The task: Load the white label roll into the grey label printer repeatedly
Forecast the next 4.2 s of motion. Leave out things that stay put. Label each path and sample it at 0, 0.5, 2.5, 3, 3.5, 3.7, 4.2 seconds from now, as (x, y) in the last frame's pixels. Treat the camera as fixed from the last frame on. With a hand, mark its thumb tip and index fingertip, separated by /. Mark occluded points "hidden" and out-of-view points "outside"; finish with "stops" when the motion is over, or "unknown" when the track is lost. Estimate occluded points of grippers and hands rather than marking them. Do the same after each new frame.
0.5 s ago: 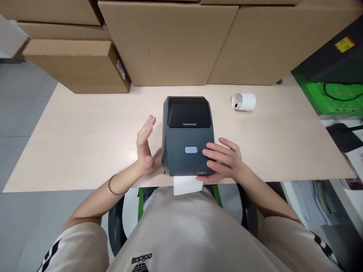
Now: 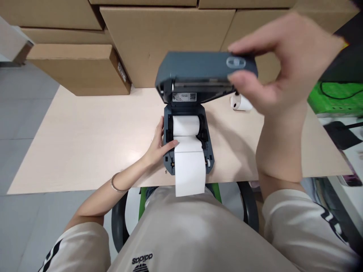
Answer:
small white paper roll with black core: (242, 103) (242, 103) (243, 102) (236, 107) (302, 104) (208, 128) (180, 128)
left hand: (175, 141)/(164, 115) (173, 139)/(167, 115) (169, 134)/(167, 116) stops
right hand: (237, 73)/(226, 53) outside/(208, 39) (252, 100)/(248, 100) (238, 110)/(239, 111) (303, 96)/(281, 93) (211, 124)/(203, 118) (187, 127)/(188, 137)

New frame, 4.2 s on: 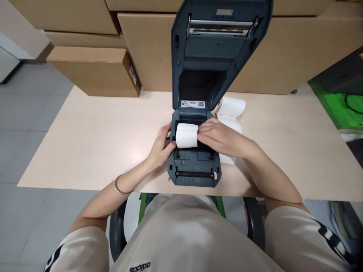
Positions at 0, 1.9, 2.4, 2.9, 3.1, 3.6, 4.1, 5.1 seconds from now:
grey label printer with hinged lid: (194, 122) (195, 122) (202, 136) (196, 144) (196, 144) (196, 145) (197, 143) (203, 133)
small white paper roll with black core: (187, 135) (193, 136) (194, 179) hidden hidden hidden hidden (196, 165)
left hand: (176, 141)/(175, 122) (189, 185)/(187, 188) (183, 185)/(188, 200) unknown
right hand: (194, 136)/(194, 145) (285, 24)/outside (239, 157)/(221, 127) (204, 182)/(205, 165) (202, 182)/(200, 157) (205, 186)/(198, 156) (209, 179)/(196, 160) (235, 155)/(231, 120)

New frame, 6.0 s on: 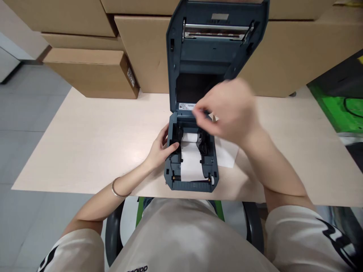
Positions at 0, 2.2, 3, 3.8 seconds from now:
grey label printer with hinged lid: (191, 127) (191, 129) (190, 117) (191, 122)
wide white label roll: (227, 153) (258, 111) (194, 132) (189, 136)
right hand: (193, 111)/(192, 108) (251, 126)/(252, 105) (199, 146)/(191, 127) (185, 157)/(185, 136)

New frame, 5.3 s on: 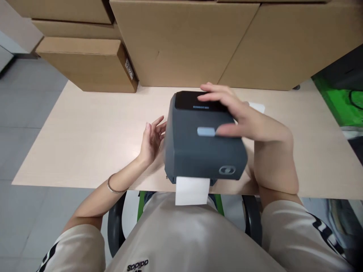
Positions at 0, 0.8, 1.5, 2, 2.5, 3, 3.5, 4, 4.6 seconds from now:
grey label printer with hinged lid: (201, 138) (194, 141) (194, 142) (194, 141) (194, 142) (194, 141) (193, 128) (192, 117) (192, 116)
wide white label roll: (192, 190) (192, 190) (192, 190) (192, 190) (192, 190) (192, 190) (192, 190) (192, 190) (191, 130)
left hand: (146, 124)/(166, 115) (180, 155)/(166, 111) (175, 152)/(170, 115) (160, 133)/(163, 114) (161, 133)/(164, 115) (158, 129)/(166, 115) unknown
right hand: (210, 121)/(195, 99) (208, 127)/(228, 150) (188, 147)/(206, 162) (209, 165)/(200, 162) (203, 171)/(199, 160) (202, 171)/(201, 182) unknown

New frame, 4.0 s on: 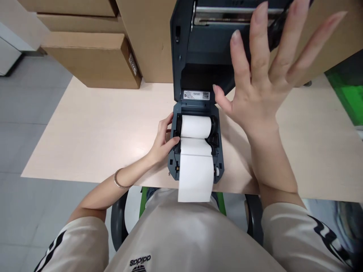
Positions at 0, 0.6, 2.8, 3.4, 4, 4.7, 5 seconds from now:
wide white label roll: (196, 127) (193, 127) (231, 102) stops
small white paper roll with black core: (258, 107) (258, 107) (265, 96) (195, 133) stops
left hand: (179, 138)/(174, 113) (177, 138)/(173, 113) (176, 137)/(174, 112) (177, 138)/(174, 112) (178, 138)/(175, 112) (183, 138)/(175, 112) (183, 165)/(188, 135)

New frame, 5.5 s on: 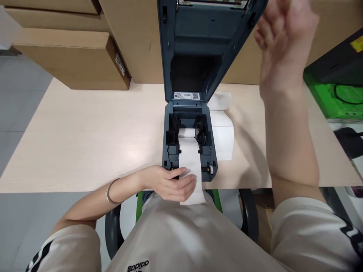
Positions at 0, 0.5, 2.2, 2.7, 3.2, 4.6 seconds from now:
grey label printer with hinged lid: (190, 118) (193, 118) (198, 128) (192, 122) (188, 119) (189, 121)
small white paper roll with black core: (187, 134) (187, 135) (191, 168) (187, 134) (187, 134) (260, 97)
left hand: (187, 187)/(193, 199) (187, 191)/(188, 199) (187, 193)/(185, 196) (187, 192)/(181, 197) (176, 208)/(177, 200) (170, 140)/(170, 146)

